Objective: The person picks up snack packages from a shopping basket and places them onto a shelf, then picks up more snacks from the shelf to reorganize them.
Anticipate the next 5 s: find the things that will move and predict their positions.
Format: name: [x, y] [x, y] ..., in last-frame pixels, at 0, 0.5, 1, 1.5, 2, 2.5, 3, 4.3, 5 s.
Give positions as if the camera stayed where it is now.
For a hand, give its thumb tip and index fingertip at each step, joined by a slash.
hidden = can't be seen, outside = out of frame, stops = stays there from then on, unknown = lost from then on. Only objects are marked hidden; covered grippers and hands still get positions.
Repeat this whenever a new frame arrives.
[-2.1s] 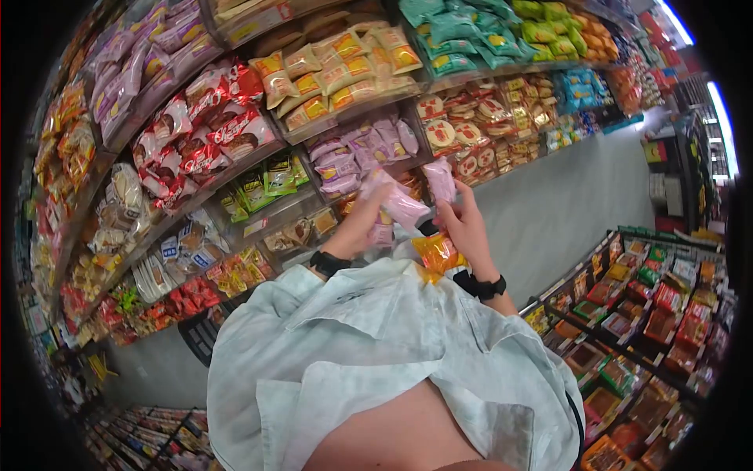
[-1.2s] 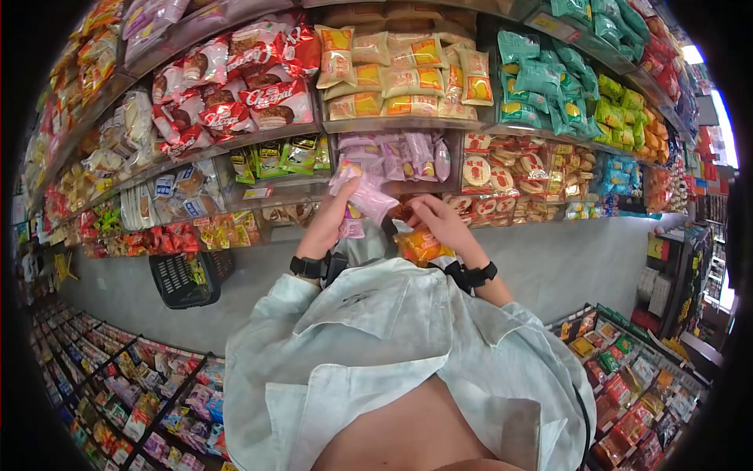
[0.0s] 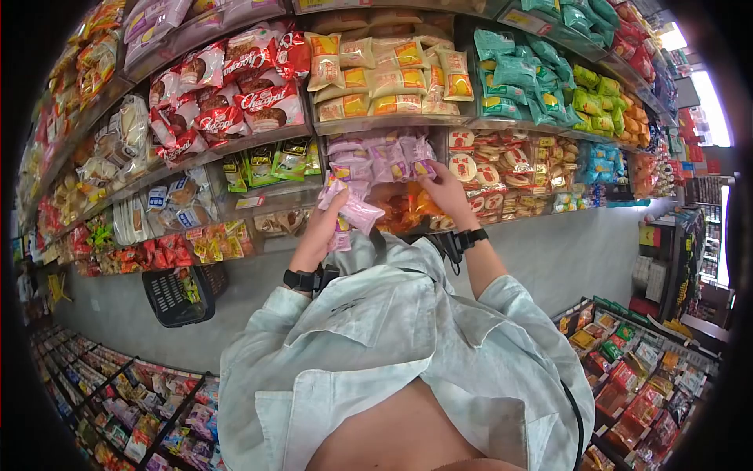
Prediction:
lilac snack pack: [333, 193] [375, 191] [396, 169] [393, 158] stops
lilac snack pack: [359, 213] [381, 220] [381, 222] [365, 202] [370, 180] [382, 153] [379, 161] stops
lilac snack pack: [340, 235] [359, 234] [358, 238] [346, 225] [347, 217] [338, 219] [355, 201] [354, 169] [354, 169]
orange snack packet: [425, 206] [427, 226] [413, 215] [411, 221] [399, 216] [390, 185] [397, 228] [417, 205] [469, 245]
left hand: [342, 192]/[349, 190] [369, 201]/[377, 193] [376, 200]/[380, 188] [352, 182]/[362, 184] [351, 179]/[358, 183] [341, 189]/[344, 187] [348, 178]/[353, 175] [395, 196]/[393, 181] [455, 238]/[452, 231]
right hand: [420, 178]/[426, 164] [418, 202]/[412, 188] [407, 190]/[407, 185] [401, 195]/[396, 185] [389, 191]/[386, 192] [382, 164]/[384, 157] [383, 210]/[379, 197] [428, 197]/[424, 180] [487, 248]/[483, 235]

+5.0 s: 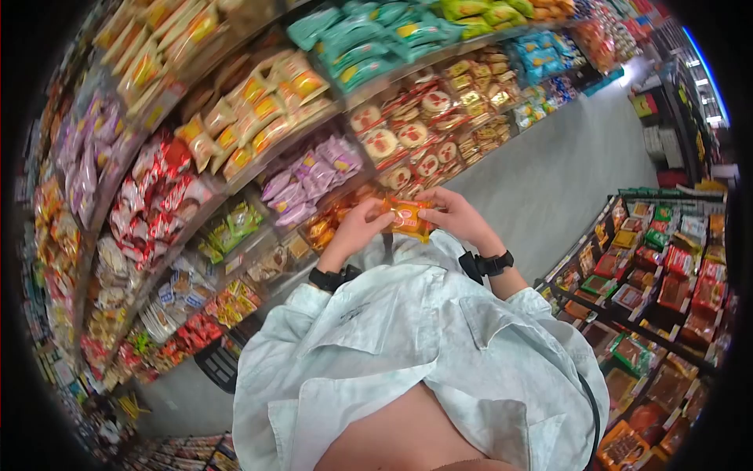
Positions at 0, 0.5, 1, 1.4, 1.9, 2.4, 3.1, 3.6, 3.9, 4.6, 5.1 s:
orange snack packet: [407, 217] [488, 235] [557, 222] [618, 173] [606, 212] [613, 254] [559, 345] [487, 298] [417, 233] [365, 202] hidden
left hand: [391, 216]/[389, 210] [472, 231]/[464, 228] [560, 210]/[551, 206] [618, 166]/[611, 161] [613, 228]/[600, 210] [621, 267]/[609, 259] [563, 357]/[549, 353] [518, 376]/[500, 372] [469, 387]/[455, 388] [395, 382]/[384, 380] [400, 383]/[403, 383]
right hand: [422, 211]/[416, 200] [509, 233]/[503, 221] [569, 224]/[562, 222] [618, 181]/[614, 176] [610, 214]/[600, 207] [622, 253]/[602, 250] [570, 341]/[556, 335] [495, 301]/[493, 294] [421, 241]/[422, 231] [372, 213]/[365, 194] [362, 245]/[369, 244]

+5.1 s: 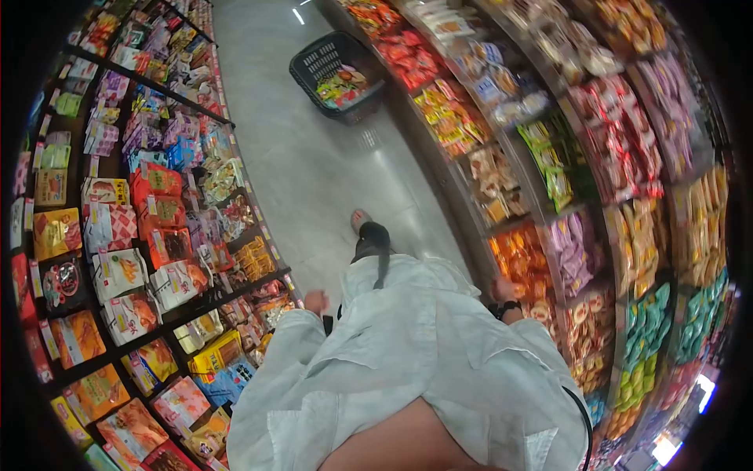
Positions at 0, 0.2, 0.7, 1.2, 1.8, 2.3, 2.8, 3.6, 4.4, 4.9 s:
puffy lime-green snack bag: hidden hidden hidden hidden [325, 92] [325, 92] [325, 92] [323, 89] [314, 92] [308, 82]
left hand: [329, 297]/[327, 299] [311, 295]/[313, 299] [270, 173]/[273, 177] [247, 115]/[246, 122] [265, 60]/[268, 60] [271, 64]/[272, 63] [271, 66]/[271, 65] [270, 74]/[271, 73] [270, 72]/[271, 71] [267, 68]/[268, 68]
right hand: [493, 276]/[490, 281] [468, 253]/[467, 259] [399, 134]/[400, 137] [371, 67]/[371, 68] [310, 80]/[312, 83] [323, 84]/[333, 77] [332, 85]/[335, 82] [325, 81]/[335, 74] [317, 81]/[322, 76] [310, 71]/[316, 65]

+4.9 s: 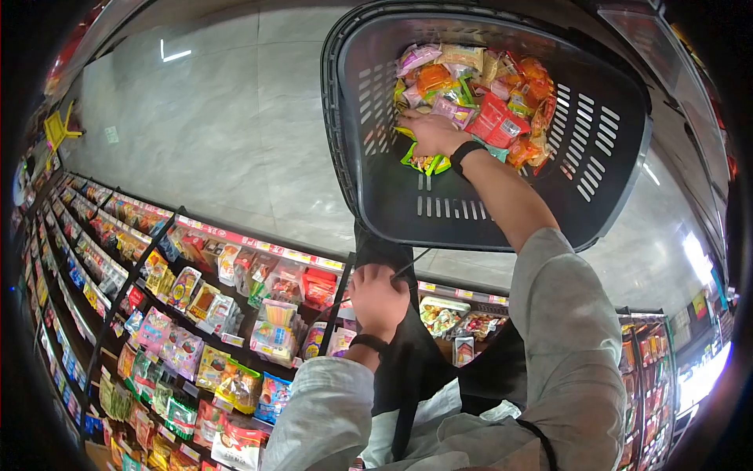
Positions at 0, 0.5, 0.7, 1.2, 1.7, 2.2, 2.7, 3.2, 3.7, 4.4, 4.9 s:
puffy lime-green snack bag: [425, 158] [444, 186] [497, 284] outside outside outside outside outside hidden hidden hidden
flat green and yellow sachet: hidden [429, 146] [480, 243] outside outside outside outside hidden hidden hidden hidden
flat green and yellow sachet: hidden hidden [472, 179] outside outside outside outside outside hidden hidden hidden
left hand: [396, 282]/[390, 274] [395, 293]/[388, 286] [386, 283]/[377, 274] [310, 462]/[338, 408] outside outside outside unknown
right hand: [419, 150]/[401, 120] [434, 180]/[427, 134] [479, 305]/[475, 238] outside outside outside outside unknown

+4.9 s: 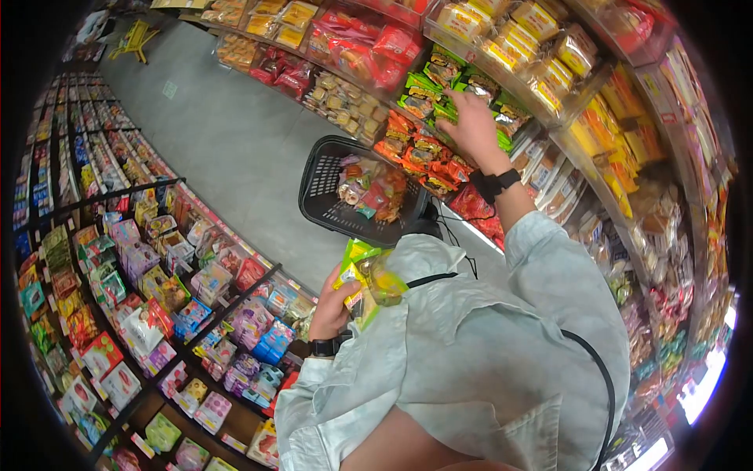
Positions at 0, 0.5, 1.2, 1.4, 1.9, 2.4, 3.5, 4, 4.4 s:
flat green and yellow sachet: [360, 254] [315, 247] [390, 357] [408, 397] [436, 437] [477, 450] [597, 365] [630, 319] [636, 312]
flat green and yellow sachet: [376, 270] [344, 251] [384, 340] [403, 368] [434, 396] [489, 405] [574, 363] [604, 322] [601, 317]
flat green and yellow sachet: [387, 285] [333, 282] [375, 366] [397, 382] [444, 409] [477, 426] [572, 389] [603, 350] [603, 342]
flat green and yellow sachet: [356, 297] [304, 282] [355, 352] [381, 386] [417, 422] [481, 419] [573, 385] [602, 345] [602, 334]
left hand: [358, 285]/[358, 260] [306, 268]/[322, 247] [368, 351]/[383, 343] [391, 388]/[405, 379] [429, 422]/[438, 415] [487, 423]/[491, 418] [582, 382]/[582, 372] [612, 342]/[617, 322] [612, 330]/[611, 320]
right hand: [444, 120]/[448, 98] [345, 297]/[349, 281] [380, 383]/[393, 375] [390, 397]/[405, 391] [427, 435]/[439, 430] [473, 447]/[477, 443] [585, 374]/[588, 370] [621, 330]/[623, 324] [616, 348]/[613, 339]

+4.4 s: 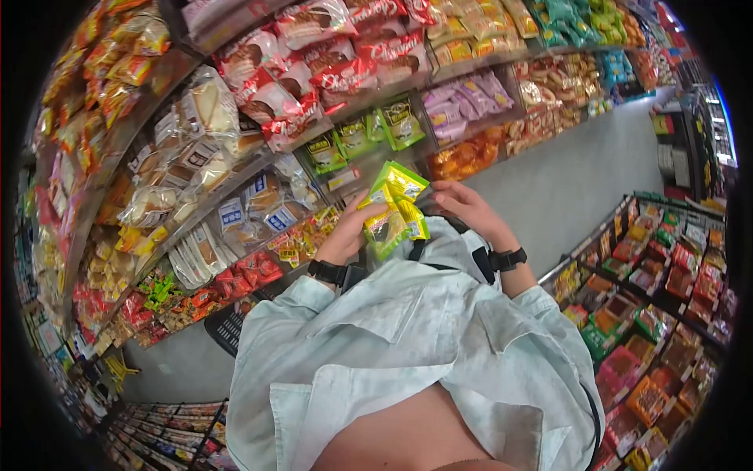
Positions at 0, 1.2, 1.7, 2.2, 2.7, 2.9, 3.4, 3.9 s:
flat green and yellow sachet: [401, 184] [431, 209] [398, 116] [389, 118] stops
flat green and yellow sachet: [408, 220] [478, 271] [408, 291] [379, 260] [380, 179] [398, 176] [387, 188] [337, 170]
flat green and yellow sachet: [384, 224] [450, 277] [384, 290] [362, 278] [382, 218] [391, 217] [388, 222] [313, 207]
left hand: [383, 204]/[386, 187] [455, 266]/[448, 238] [386, 281]/[385, 257] [353, 267]/[347, 250] [371, 217]/[357, 198] [387, 220]/[369, 197] [379, 224]/[364, 203] [319, 217]/[314, 192]
right hand: [439, 195]/[432, 186] [458, 224]/[451, 216] [424, 141]/[421, 131] [400, 214]/[392, 204] [397, 181]/[390, 177] [404, 168]/[398, 165] [408, 176]/[396, 182] [382, 195]/[371, 185]

